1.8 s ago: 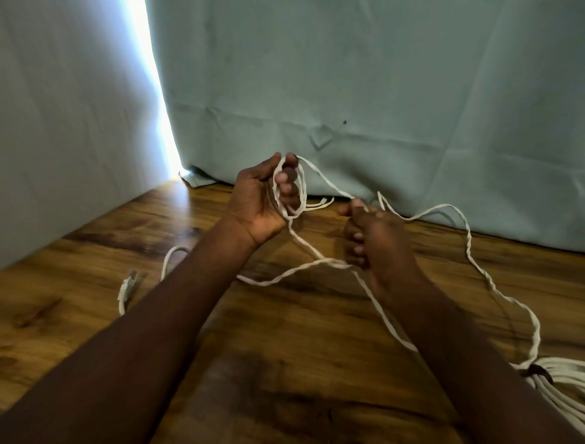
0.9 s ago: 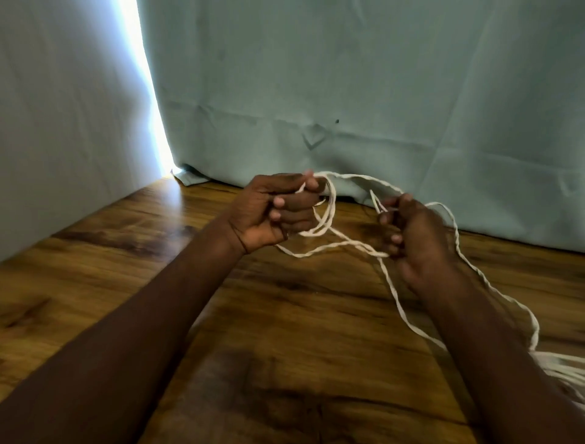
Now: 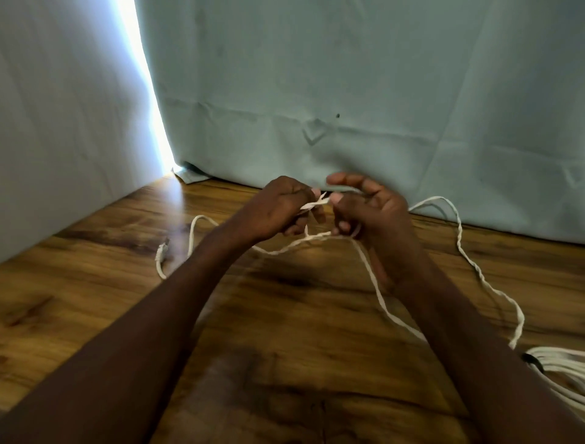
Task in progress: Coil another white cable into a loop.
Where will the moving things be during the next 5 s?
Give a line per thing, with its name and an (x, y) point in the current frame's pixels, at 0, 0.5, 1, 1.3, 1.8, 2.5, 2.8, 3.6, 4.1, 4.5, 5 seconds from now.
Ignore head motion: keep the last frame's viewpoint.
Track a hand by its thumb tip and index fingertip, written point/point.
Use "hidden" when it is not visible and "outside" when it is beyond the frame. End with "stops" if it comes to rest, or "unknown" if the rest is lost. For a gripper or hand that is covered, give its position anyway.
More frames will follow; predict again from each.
white twisted cable: (313, 207) (310, 193) (287, 166) (262, 174) (307, 202) (281, 168) (261, 163) (315, 216) (314, 232) (312, 206) (328, 219)
left hand: (315, 186)/(310, 220) (301, 157)/(297, 177) (269, 145)/(263, 153) (238, 146)/(262, 141) (319, 190)/(312, 217) (261, 133)/(258, 154) (245, 144)/(245, 147) (327, 189)/(329, 213) (331, 192)/(320, 220) (308, 163)/(299, 192) (334, 180)/(337, 204)
right hand: (334, 200)/(328, 184) (352, 181)/(344, 217) (319, 205)/(318, 241) (281, 240)/(287, 267) (306, 222)/(303, 228) (329, 230)/(333, 244) (319, 237)/(323, 225) (329, 229)/(328, 249) (347, 194)/(344, 213) (332, 191)/(319, 187) (351, 194)/(325, 206)

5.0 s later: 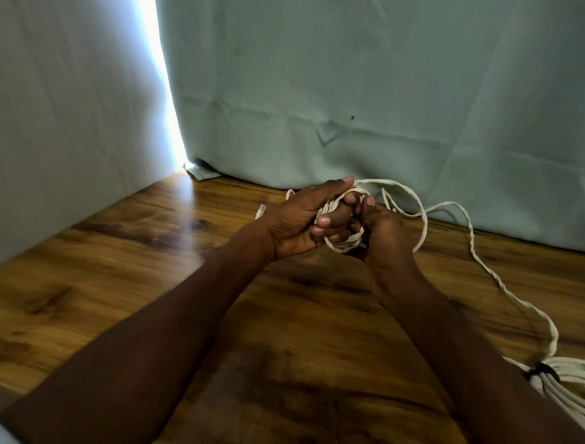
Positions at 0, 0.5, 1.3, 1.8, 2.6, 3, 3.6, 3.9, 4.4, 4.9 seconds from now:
white twisted cable: (342, 220) (334, 208) (321, 195) (339, 218) (332, 235) (340, 226) (358, 226) (352, 230) (343, 228) (370, 237)
left hand: (350, 181)/(352, 206) (333, 164)/(316, 197) (311, 159)/(324, 178) (351, 189)/(341, 222) (343, 195)/(340, 228) (338, 192)/(335, 214) (360, 197)/(364, 215) (353, 203)/(341, 209) (338, 202)/(330, 209) (373, 206)/(367, 214)
right hand: (366, 196)/(339, 206) (366, 192)/(361, 194) (312, 245)/(304, 257) (322, 240)/(308, 245) (351, 205)/(353, 203) (361, 193)/(343, 203) (387, 196)/(366, 210) (379, 208)/(371, 218) (368, 198)/(352, 200) (410, 194)/(379, 215)

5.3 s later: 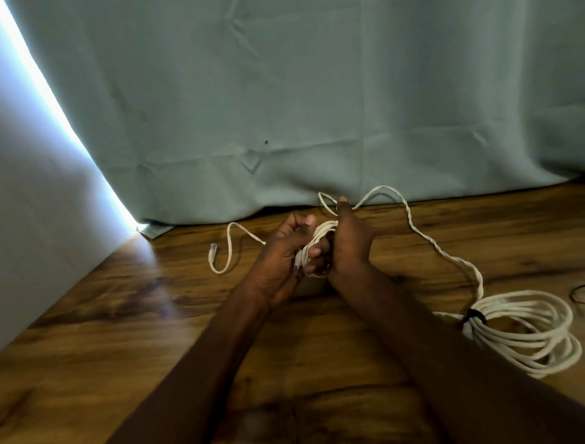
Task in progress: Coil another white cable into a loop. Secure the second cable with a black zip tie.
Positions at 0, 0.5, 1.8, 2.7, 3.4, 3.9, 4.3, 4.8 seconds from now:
white twisted cable: (316, 245) (336, 231) (418, 280) (407, 278) (268, 222) (279, 220) (303, 214) (260, 214)
black zip tie: hidden outside outside outside (300, 235) (280, 265) (295, 240) (263, 217)
left hand: (316, 221)/(311, 229) (340, 199)/(320, 211) (418, 231)/(390, 245) (408, 232)/(379, 244) (252, 196)/(242, 210) (262, 187)/(259, 213) (290, 194)/(281, 198) (236, 191)/(239, 206)
right hand: (336, 194)/(328, 219) (357, 193)/(341, 207) outside/(577, 271) outside (297, 209)/(287, 217) (282, 227)/(279, 233) (288, 224)/(294, 226) (269, 235)/(270, 225)

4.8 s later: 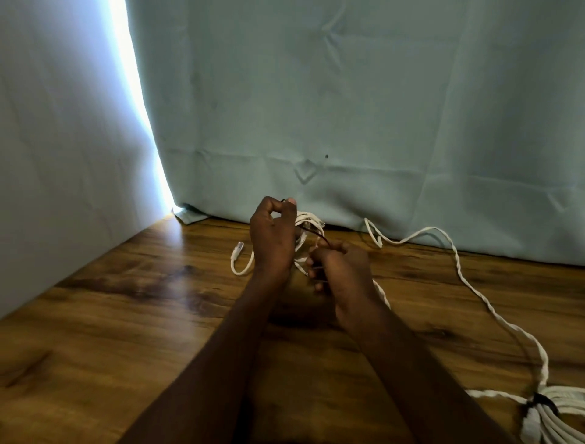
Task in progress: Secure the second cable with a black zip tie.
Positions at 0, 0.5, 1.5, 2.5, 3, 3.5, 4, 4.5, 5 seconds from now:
white twisted cable: (308, 229) (319, 226) (320, 248) (329, 268) (322, 264) (326, 267) (317, 262) (315, 267) (321, 262)
black zip tie: (316, 234) (309, 228) (304, 204) (340, 209) (354, 220) (334, 215) (325, 239) (331, 238) (331, 261)
left hand: (290, 200)/(290, 215) (307, 198)/(295, 193) (313, 213)/(329, 219) (340, 232)/(333, 253) (334, 225)/(332, 235) (339, 220)/(340, 228) (318, 208)/(323, 213) (320, 218)/(323, 223) (314, 213)/(325, 216)
right hand: (314, 252)/(316, 242) (314, 239)/(321, 240) (334, 240)/(337, 229) (351, 230)/(340, 221) (354, 231)/(345, 226) (343, 238)/(332, 236) (330, 239)/(321, 238) (353, 217)/(356, 211) (341, 227)/(338, 223)

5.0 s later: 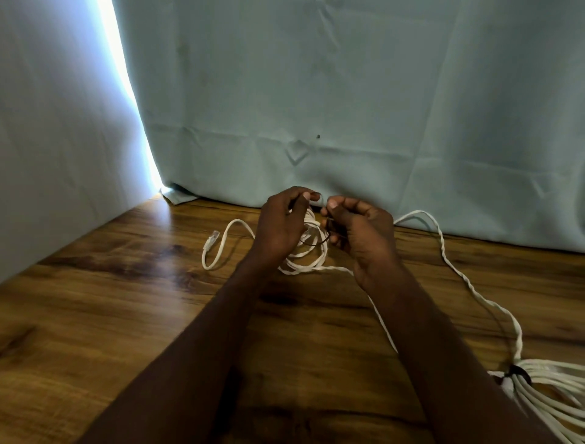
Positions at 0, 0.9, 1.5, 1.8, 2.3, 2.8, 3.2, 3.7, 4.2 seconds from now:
white twisted cable: (310, 242) (299, 226) (298, 227) (299, 235) (296, 228) (304, 227) (304, 224) (283, 220) (298, 209)
black zip tie: (320, 241) (300, 213) (311, 176) (302, 286) (291, 283) (309, 262) (311, 262) (323, 211) (292, 226)
left hand: (304, 193)/(315, 197) (279, 184)/(282, 184) (264, 177)/(274, 196) (270, 184)/(278, 206) (271, 180)/(280, 213) (304, 179)/(293, 214) (302, 191)/(291, 211) (275, 186)/(269, 198) (284, 179)/(278, 195)
right hand: (330, 207)/(328, 203) (319, 217)/(313, 207) (352, 187)/(350, 178) (355, 197)/(349, 197) (285, 235)/(301, 253) (305, 260)/(300, 253) (309, 256)/(301, 249) (327, 198)/(326, 194) (295, 232)/(290, 235)

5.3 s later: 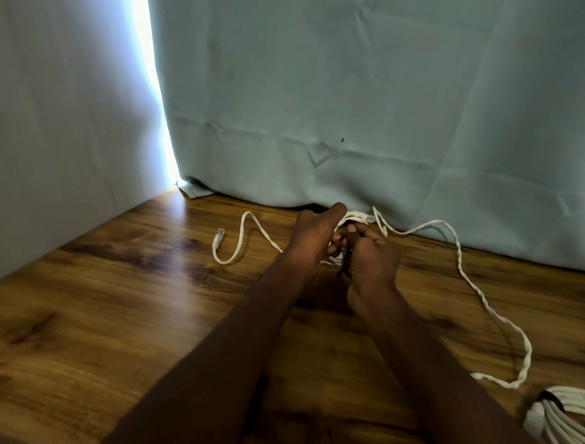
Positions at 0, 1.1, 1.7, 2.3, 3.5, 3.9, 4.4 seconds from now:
white twisted cable: (352, 225) (306, 214) (323, 220) (337, 241) (336, 251) (339, 255) (339, 255)
black zip tie: (346, 258) (304, 201) (315, 206) (344, 188) (343, 201) (352, 228) (359, 228)
left hand: (344, 211)/(349, 225) (286, 184)/(284, 190) (307, 194)/(318, 194) (343, 197)/(349, 203) (343, 201)/(346, 204) (351, 213)/(354, 213) (351, 217)/(356, 212)
right hand: (346, 231)/(336, 228) (333, 227)/(332, 213) (331, 223)/(329, 220) (351, 199)/(354, 200) (337, 223)/(342, 217) (367, 204)/(366, 206) (376, 213)/(369, 207)

